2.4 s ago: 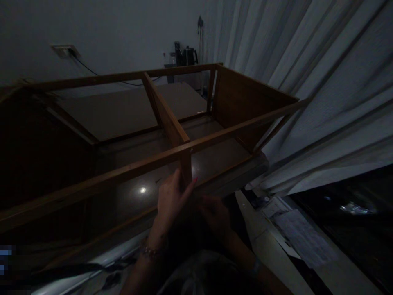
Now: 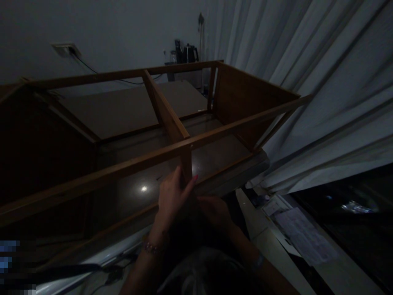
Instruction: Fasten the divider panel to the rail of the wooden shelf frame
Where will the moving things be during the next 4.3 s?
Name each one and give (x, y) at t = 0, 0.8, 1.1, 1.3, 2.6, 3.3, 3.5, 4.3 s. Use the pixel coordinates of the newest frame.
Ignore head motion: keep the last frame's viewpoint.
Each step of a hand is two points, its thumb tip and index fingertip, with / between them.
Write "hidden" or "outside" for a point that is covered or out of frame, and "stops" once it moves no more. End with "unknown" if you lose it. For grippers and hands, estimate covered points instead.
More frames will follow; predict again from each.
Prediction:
right hand: (202, 205)/(196, 200) (204, 199)/(202, 196) (202, 205)/(194, 200) (201, 207)/(194, 203) (204, 207)/(196, 203) (196, 209)/(194, 209) (196, 208)/(195, 209) (207, 207)/(197, 205)

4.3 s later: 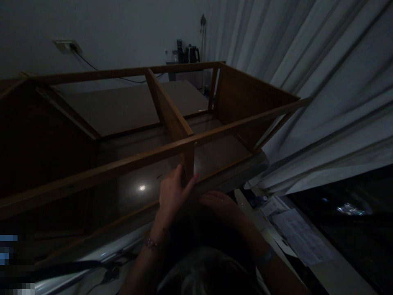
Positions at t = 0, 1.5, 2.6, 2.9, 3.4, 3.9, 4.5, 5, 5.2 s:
small metal hex key: hidden hidden hidden hidden hidden (195, 198) (197, 201) (196, 190) (195, 193)
right hand: (207, 206)/(197, 203) (199, 207)/(196, 206) (198, 210)/(193, 206) (202, 207)/(194, 205) (191, 206)/(189, 202) (199, 205)/(194, 203) (200, 200)/(204, 202) (199, 197)/(200, 202) (200, 202)/(199, 199)

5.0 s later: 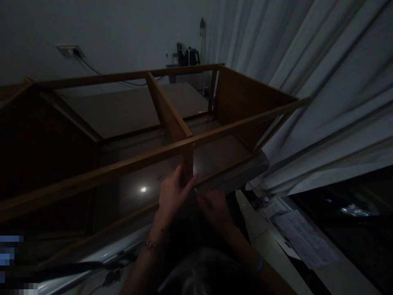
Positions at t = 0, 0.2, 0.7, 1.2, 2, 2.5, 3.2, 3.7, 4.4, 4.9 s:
right hand: (199, 198)/(201, 203) (200, 203)/(199, 200) (203, 209)/(196, 205) (200, 200)/(196, 195) (202, 207)/(193, 202) (204, 207)/(194, 207) (195, 207)/(194, 208) (205, 199)/(201, 189) (199, 199)/(200, 206) (197, 204)/(195, 200)

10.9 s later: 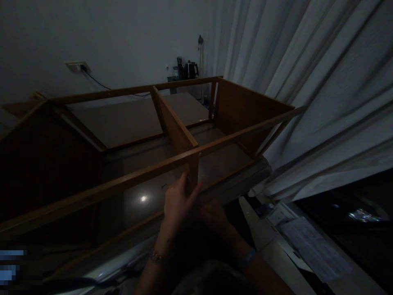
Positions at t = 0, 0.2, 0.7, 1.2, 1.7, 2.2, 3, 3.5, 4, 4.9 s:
right hand: (198, 214)/(196, 215) (198, 214)/(195, 216) (198, 212)/(202, 210) (199, 211)/(200, 215) (199, 211)/(202, 218) (199, 211)/(202, 218) (202, 208)/(202, 211) (205, 207)/(204, 206) (205, 209)/(206, 206) (201, 212)/(196, 214)

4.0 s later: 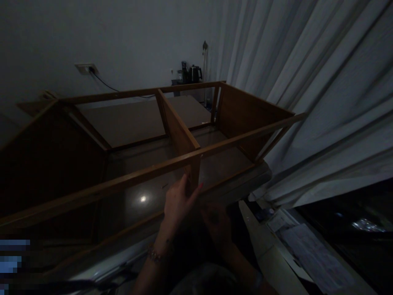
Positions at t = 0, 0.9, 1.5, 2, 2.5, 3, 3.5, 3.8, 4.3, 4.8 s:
right hand: (204, 210)/(205, 208) (201, 213)/(195, 215) (204, 213)/(203, 207) (209, 211)/(205, 209) (204, 211)/(204, 214) (206, 209)/(206, 202) (203, 213)/(201, 211) (203, 215)/(195, 211) (201, 214)/(194, 215) (204, 216)/(199, 207)

